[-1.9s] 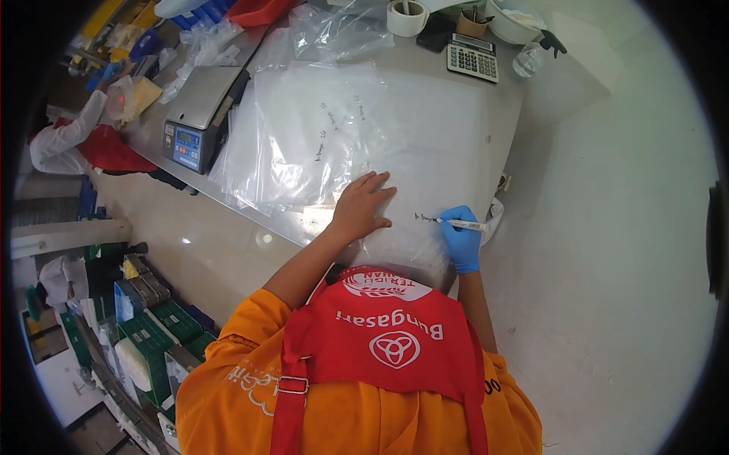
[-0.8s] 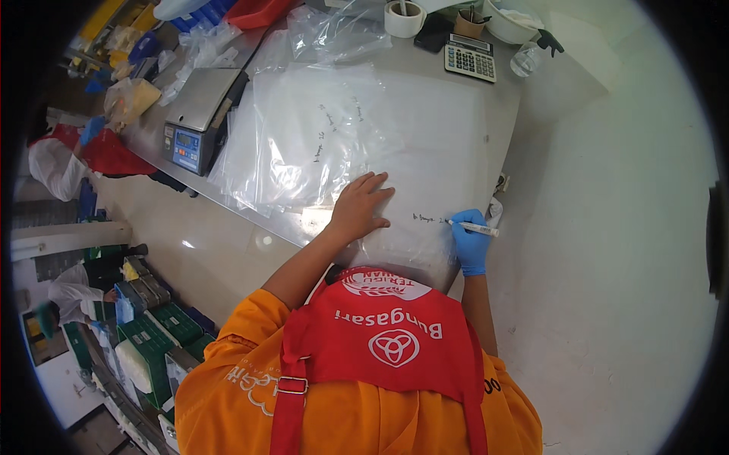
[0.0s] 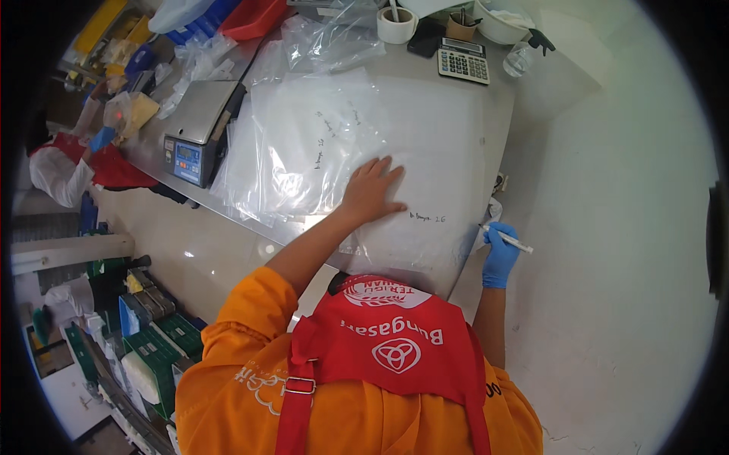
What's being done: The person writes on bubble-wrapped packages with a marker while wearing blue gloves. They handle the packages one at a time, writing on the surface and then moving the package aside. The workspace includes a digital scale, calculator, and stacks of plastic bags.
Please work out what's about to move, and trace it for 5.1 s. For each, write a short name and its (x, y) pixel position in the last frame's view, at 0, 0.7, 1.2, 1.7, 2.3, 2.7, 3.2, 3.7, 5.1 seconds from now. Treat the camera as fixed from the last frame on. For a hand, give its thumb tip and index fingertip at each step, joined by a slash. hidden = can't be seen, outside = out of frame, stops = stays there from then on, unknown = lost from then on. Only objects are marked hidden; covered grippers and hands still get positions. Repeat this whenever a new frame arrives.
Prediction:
white marker pen: (509, 239) (522, 283) (507, 234) (429, 186) (358, 199) (253, 182) (253, 185) (235, 185) (223, 151)
labeled clear plastic bag: (412, 188) (424, 172) (311, 166) (269, 148) (269, 148) (269, 148) (269, 148) (269, 148) (255, 200)
left hand: (401, 206)/(402, 167) (442, 106)/(435, 105) (312, 161)/(302, 133) (236, 154)/(235, 143) (231, 159)/(233, 151) (229, 184)/(226, 158) (222, 191)/(218, 164) (181, 171)/(197, 161) (249, 208)/(259, 200)
right hand: (492, 229)/(493, 226) (510, 267)/(512, 265) (490, 222)/(491, 220) (404, 173)/(407, 171) (334, 186)/(340, 180) (230, 185)/(228, 175) (224, 192)/(225, 183) (208, 193)/(207, 189) (261, 230)/(260, 226)

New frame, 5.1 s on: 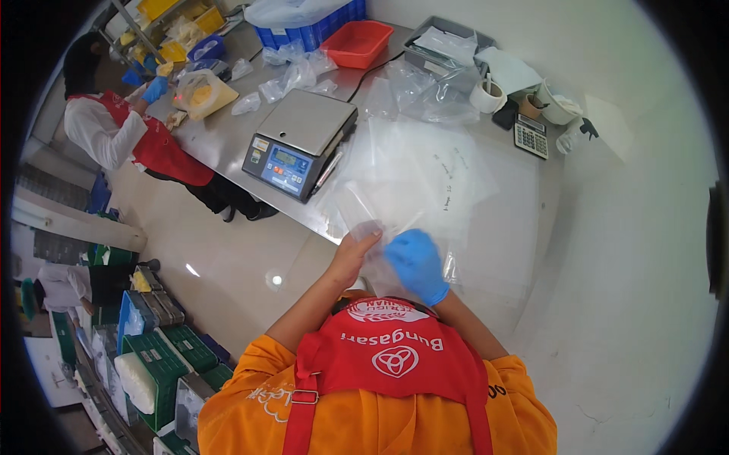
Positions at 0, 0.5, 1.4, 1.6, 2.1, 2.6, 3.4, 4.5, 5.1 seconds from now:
labeled clear plastic bag: (385, 225) (444, 279) (524, 261) (517, 266) (510, 270) (508, 268) (514, 264) (518, 198) (518, 190)
left hand: (376, 231)/(379, 226) (421, 260)/(441, 253) (510, 285)/(498, 289) (505, 282)/(499, 282) (497, 279)/(501, 286) (542, 290)/(547, 250) (485, 261)/(512, 234) (477, 211)/(488, 184) (361, 171)/(334, 167)
right hand: (393, 254)/(393, 250) (480, 266)/(473, 258) (553, 262)/(548, 263) (549, 265)/(543, 264) (551, 268)/(550, 276) (558, 251)/(561, 253) (516, 276)/(522, 252) (501, 260)/(505, 249) (400, 222)/(414, 198)

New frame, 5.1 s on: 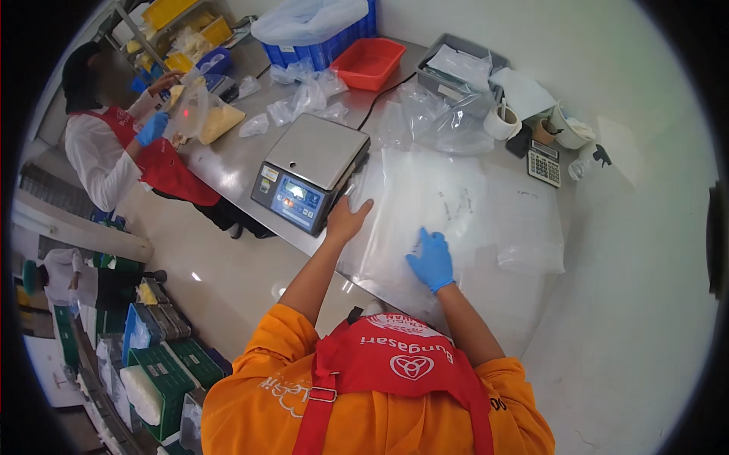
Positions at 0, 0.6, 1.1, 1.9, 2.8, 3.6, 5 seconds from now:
stack of clear plastic bags: (416, 216) (411, 221) (415, 219) (399, 193) (400, 230) (404, 221) (412, 242)
left hand: (372, 204)/(344, 197) (385, 212)/(352, 185) (389, 218)/(372, 197) (369, 188)/(383, 170) (373, 225)/(369, 219) (377, 203)/(372, 205) (391, 155)/(385, 155)
right hand: (411, 255)/(425, 230) (423, 232)/(439, 212) (398, 228)/(408, 214) (451, 200)/(433, 194) (426, 239)/(425, 236) (434, 213)/(435, 218) (426, 263)/(425, 252)

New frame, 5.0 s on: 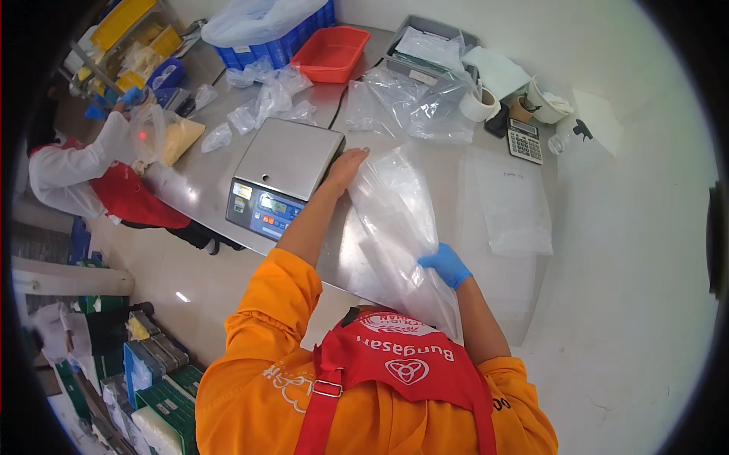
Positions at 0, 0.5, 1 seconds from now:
stack of clear plastic bags: (401, 239) (403, 258) (382, 246)
left hand: (368, 152)/(360, 151) (367, 215)/(370, 219) (383, 269)/(375, 278)
right hand: (418, 259)/(415, 247) (419, 263)/(415, 249) (394, 286)/(408, 248)

